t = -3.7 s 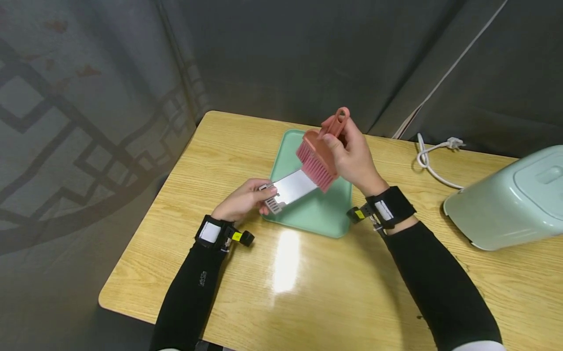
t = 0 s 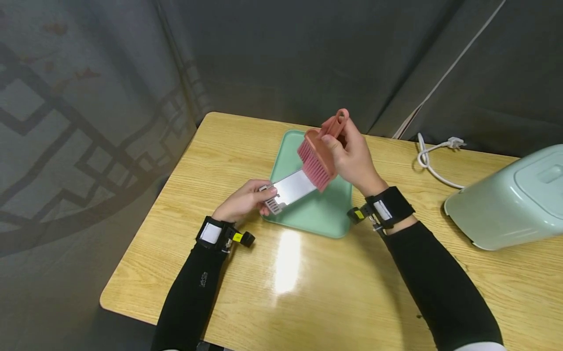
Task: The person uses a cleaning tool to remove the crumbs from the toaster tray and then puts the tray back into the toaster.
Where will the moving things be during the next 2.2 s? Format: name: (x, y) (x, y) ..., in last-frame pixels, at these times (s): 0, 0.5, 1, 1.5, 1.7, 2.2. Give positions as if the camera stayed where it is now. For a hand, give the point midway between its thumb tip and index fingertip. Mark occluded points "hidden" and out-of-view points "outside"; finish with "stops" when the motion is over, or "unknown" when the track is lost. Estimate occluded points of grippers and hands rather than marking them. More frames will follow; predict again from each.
pink hand brush: (321, 152) (334, 150) (335, 153) (338, 154) (340, 155) (345, 151)
right hand: (328, 129) (341, 125) (343, 127) (347, 129) (350, 129) (358, 123)

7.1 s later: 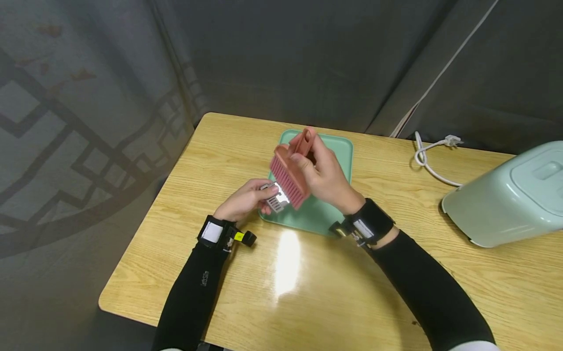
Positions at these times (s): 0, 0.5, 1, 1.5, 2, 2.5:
pink hand brush: (290, 170) (300, 165) (313, 159) (330, 150) (337, 149) (339, 153)
metal crumb tray: (278, 198) (282, 194) (289, 189) (294, 185) stops
right hand: (295, 148) (304, 144) (321, 137) (341, 127) (347, 124) (348, 126)

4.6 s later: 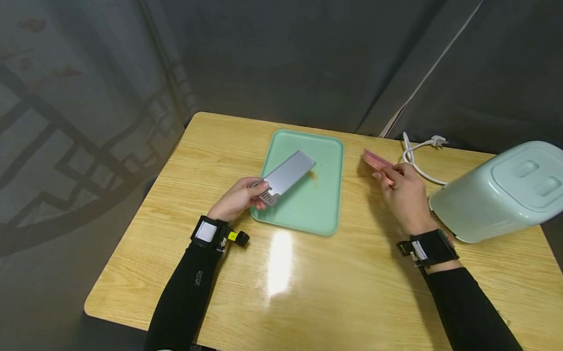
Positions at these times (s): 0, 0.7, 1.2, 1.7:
pink hand brush: (380, 167) (375, 180) stops
right hand: (386, 173) (374, 207) (376, 205) (327, 201)

